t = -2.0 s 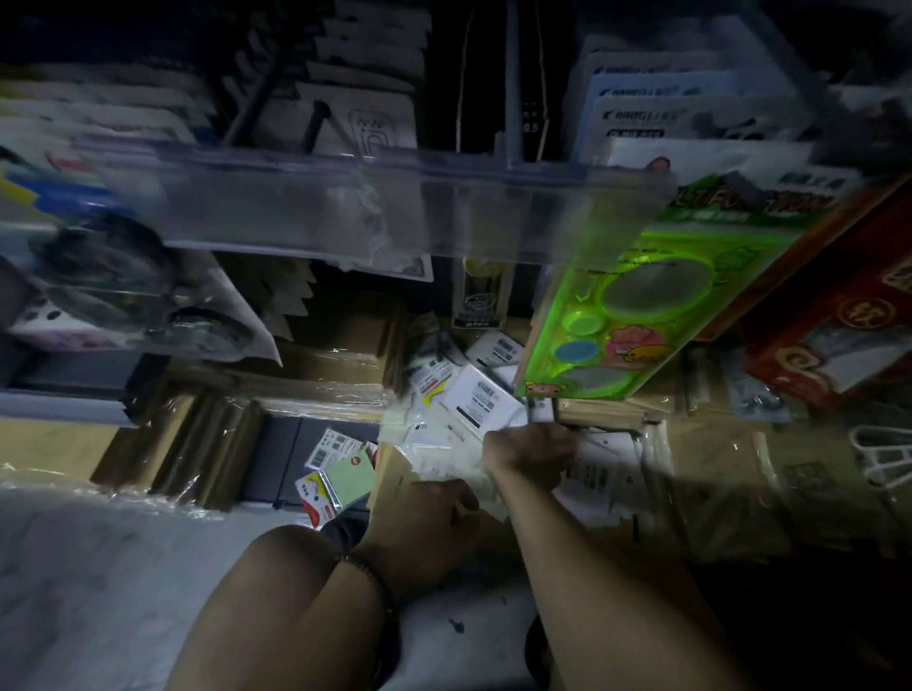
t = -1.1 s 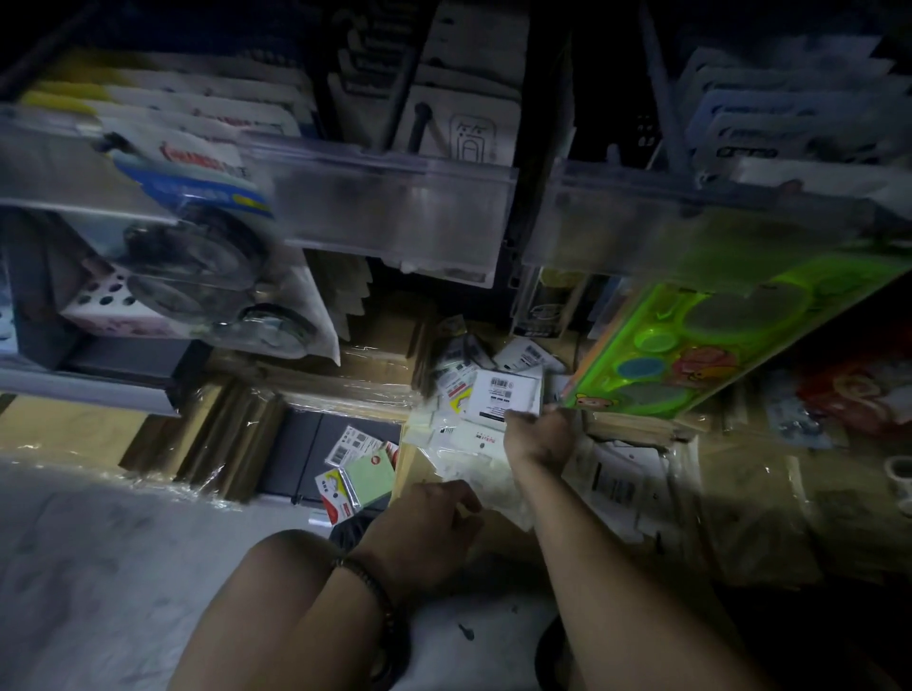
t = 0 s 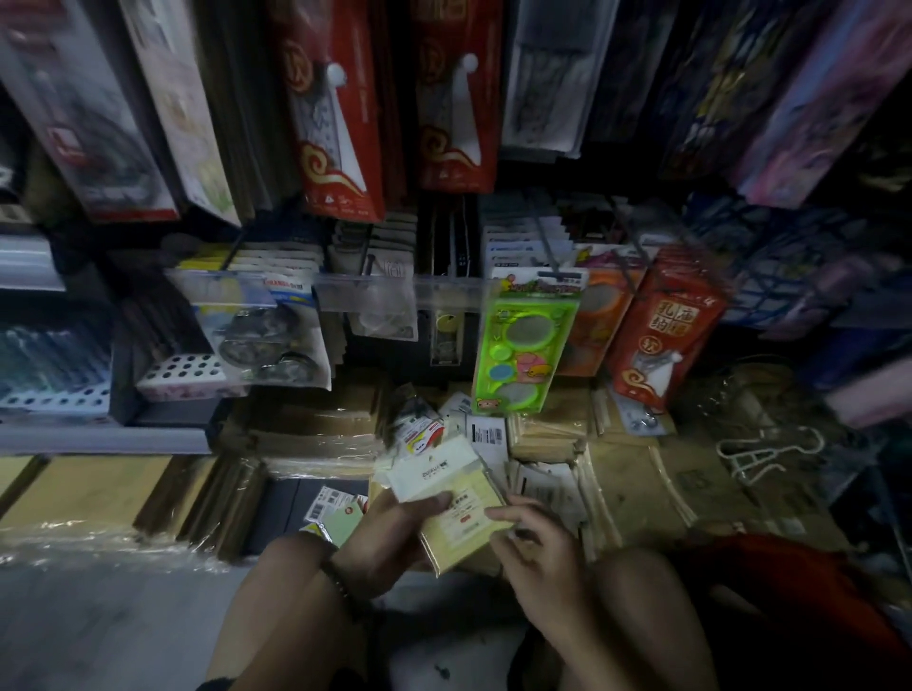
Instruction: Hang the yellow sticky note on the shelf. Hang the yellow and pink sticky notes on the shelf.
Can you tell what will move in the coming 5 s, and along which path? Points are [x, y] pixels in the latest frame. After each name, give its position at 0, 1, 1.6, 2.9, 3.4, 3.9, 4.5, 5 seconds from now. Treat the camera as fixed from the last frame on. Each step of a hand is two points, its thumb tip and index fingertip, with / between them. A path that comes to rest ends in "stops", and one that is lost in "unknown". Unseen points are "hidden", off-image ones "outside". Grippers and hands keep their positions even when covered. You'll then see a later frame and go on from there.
yellow sticky note pack: [453, 504] [576, 62] hidden hidden hidden hidden hidden hidden
yellow sticky note pack: [428, 510] [380, 3] hidden hidden hidden hidden hidden hidden
left hand: [453, 505]/[455, 487] [429, 171]/[424, 80] unknown
right hand: [495, 534]/[487, 515] [622, 151]/[653, 48] unknown

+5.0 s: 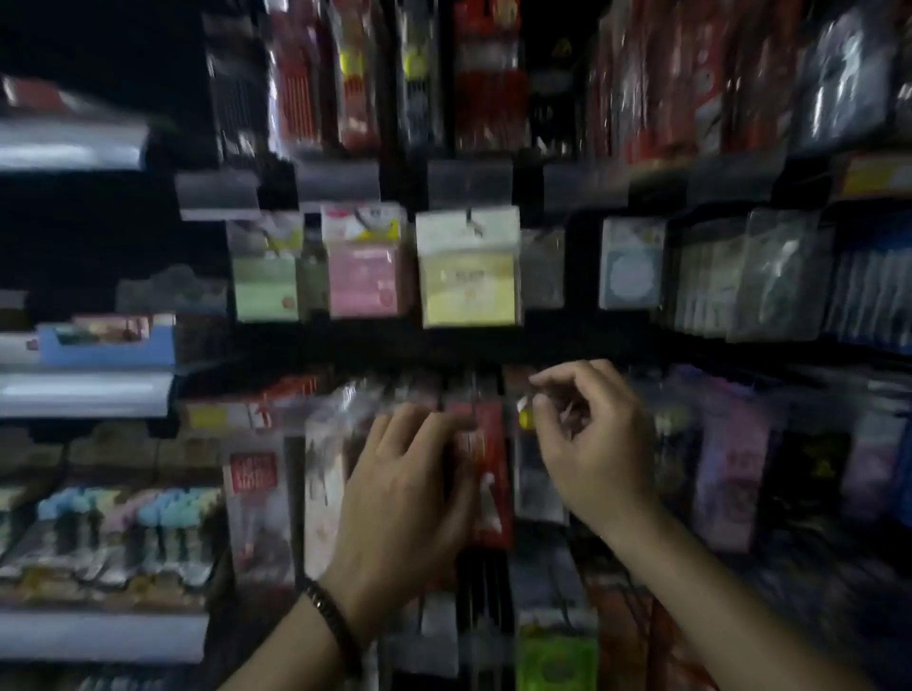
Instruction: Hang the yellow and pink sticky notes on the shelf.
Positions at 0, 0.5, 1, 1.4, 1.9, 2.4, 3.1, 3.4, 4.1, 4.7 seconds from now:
yellow sticky note pack: hidden outside outside outside outside outside outside outside outside [517, 450]
pale pink sticky note pack: hidden hidden hidden hidden hidden hidden outside outside outside [410, 494]
left hand: [473, 468]/[470, 428] outside outside outside outside outside outside outside outside [428, 498]/[387, 355]
right hand: [544, 395]/[538, 385] outside outside outside outside outside outside outside outside [558, 480]/[566, 415]

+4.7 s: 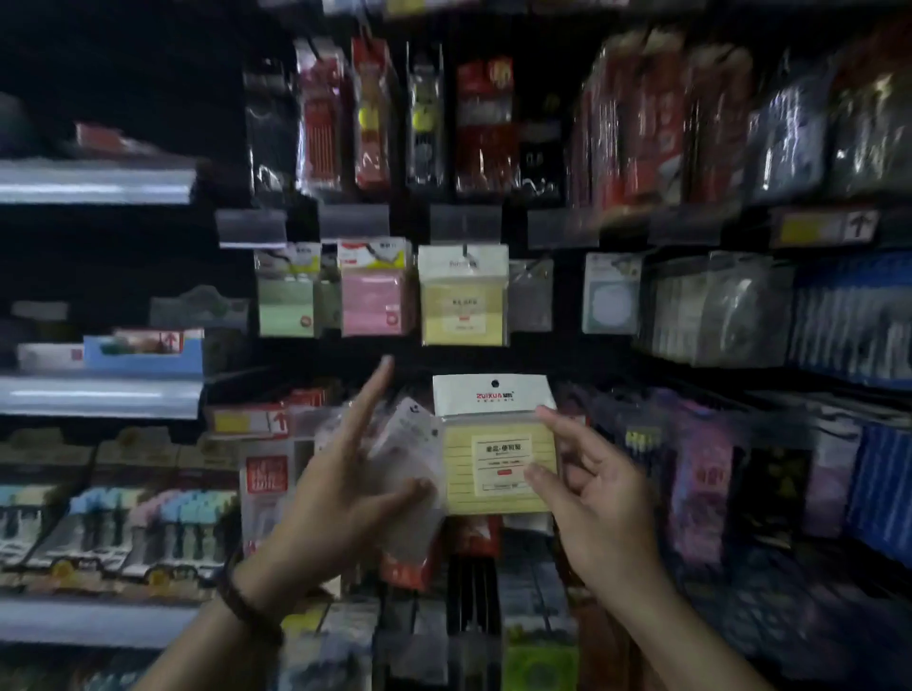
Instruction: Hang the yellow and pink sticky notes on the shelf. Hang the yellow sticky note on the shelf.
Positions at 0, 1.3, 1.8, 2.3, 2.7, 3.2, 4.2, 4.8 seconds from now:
yellow sticky note pack: [496, 445] [466, 307] [456, 295] stops
pale pink sticky note pack: [406, 477] [393, 376] [467, 355] [557, 325] [553, 294] [545, 300] stops
left hand: [420, 482]/[391, 363] [393, 349]/[437, 286] [447, 321]/[459, 311] [546, 305]/[545, 289] [516, 281]/[530, 241] [520, 291]/[533, 262] [473, 602]/[476, 612] outside
right hand: [531, 473]/[539, 417] [481, 309]/[495, 270] [505, 324]/[524, 289] [527, 350]/[590, 283] [526, 308]/[593, 256] [516, 307]/[583, 260] [539, 520]/[537, 529] outside

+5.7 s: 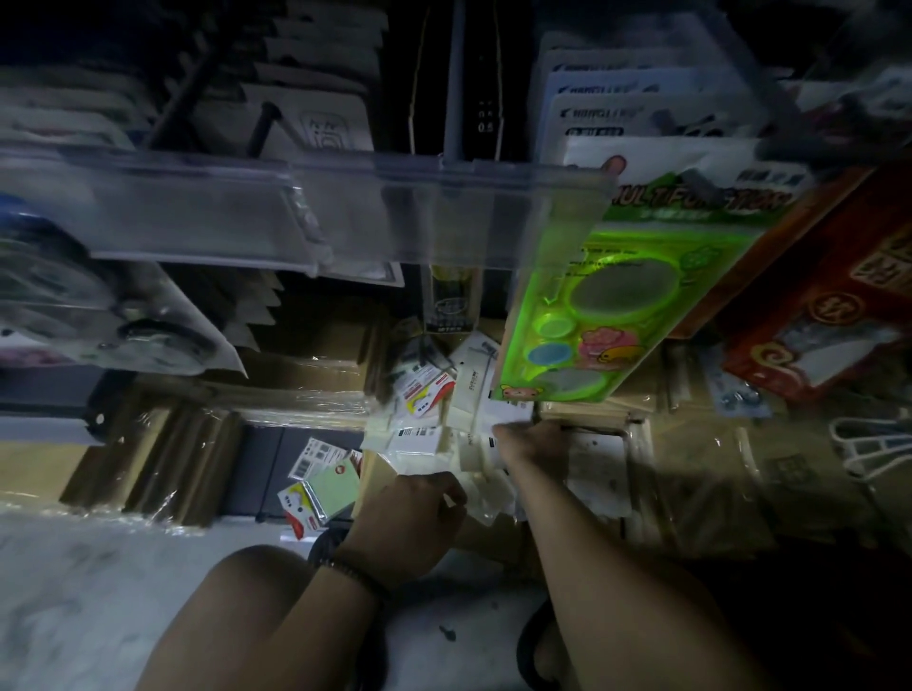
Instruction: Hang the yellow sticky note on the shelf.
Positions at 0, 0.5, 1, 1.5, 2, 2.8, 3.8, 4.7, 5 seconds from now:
yellow sticky note pack: [494, 407] [487, 402] [509, 438] [601, 610] hidden hidden hidden hidden hidden
left hand: [459, 500]/[463, 497] [451, 499]/[457, 495] [455, 492]/[456, 504] [484, 617]/[489, 639] outside/[535, 589] unknown
right hand: [498, 420]/[513, 438] [486, 406]/[513, 438] [513, 444]/[515, 442] [587, 588]/[602, 554] unknown

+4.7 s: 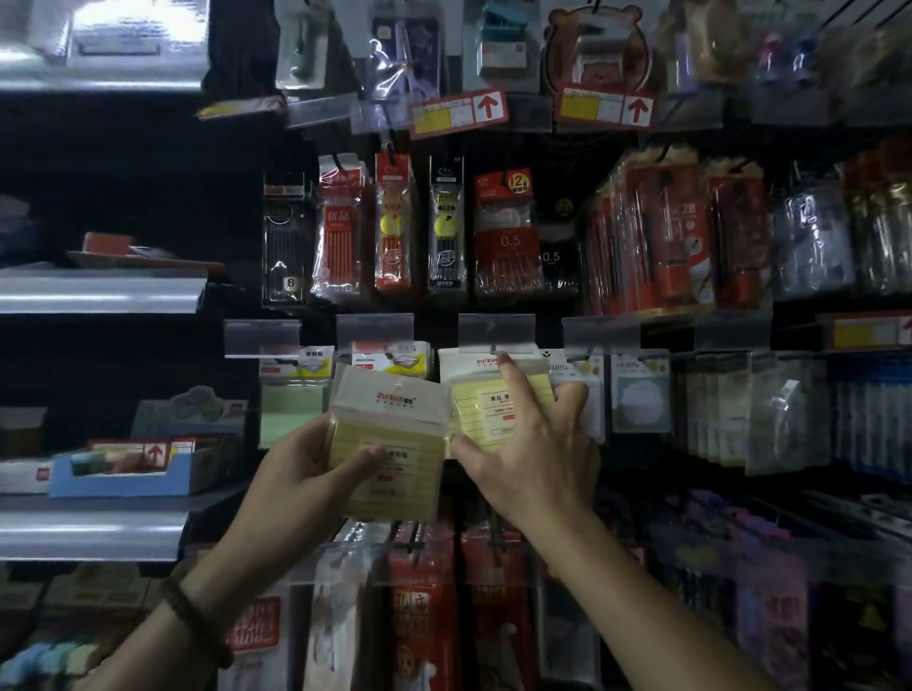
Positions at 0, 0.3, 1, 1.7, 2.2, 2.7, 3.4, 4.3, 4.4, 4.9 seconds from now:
yellow sticky note pack: [499, 400] [488, 398] [489, 357] hidden hidden hidden hidden hidden hidden hidden
yellow sticky note pack: [386, 445] [390, 442] [483, 423] [494, 403] stops
left hand: [377, 450]/[379, 435] [378, 445]/[385, 432] [461, 431]/[432, 390] [473, 400]/[456, 354] [476, 427]/[468, 361] outside outside outside outside outside
right hand: [452, 437]/[510, 352] [450, 429]/[505, 356] [517, 430]/[527, 391] [528, 394]/[535, 362] [504, 422]/[526, 366] outside outside outside outside outside

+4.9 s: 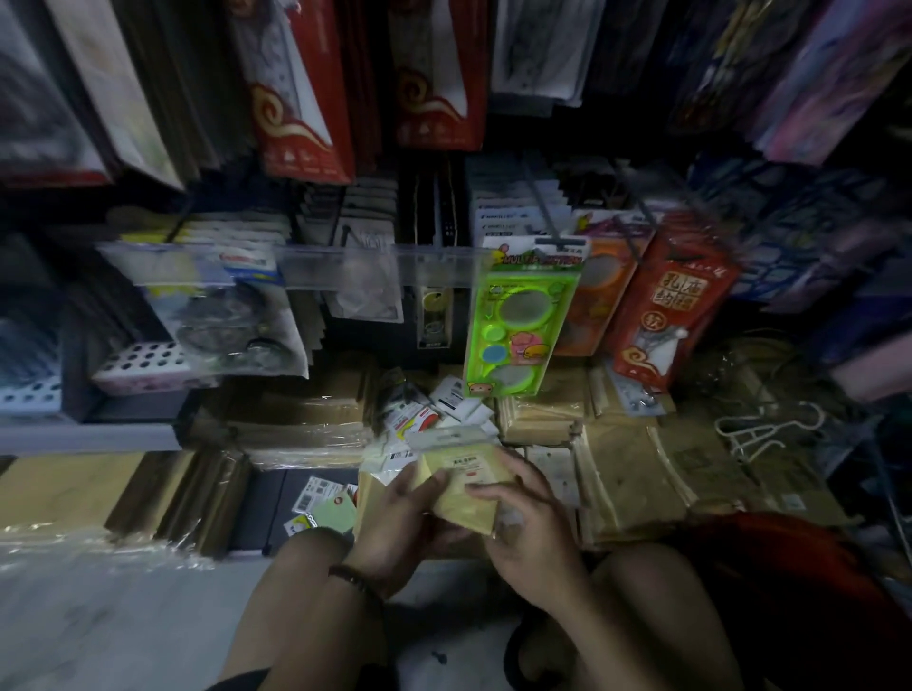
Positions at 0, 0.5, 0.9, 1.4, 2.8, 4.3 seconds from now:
yellow sticky note pack: [463, 480] [480, 424] [563, 109] hidden hidden hidden
yellow sticky note pack: [442, 499] [441, 518] [330, 113] hidden hidden hidden
left hand: [451, 472]/[456, 470] [465, 478]/[439, 425] [463, 202]/[400, 48] unknown
right hand: [496, 524]/[468, 486] [523, 440]/[542, 408] [639, 110]/outside unknown

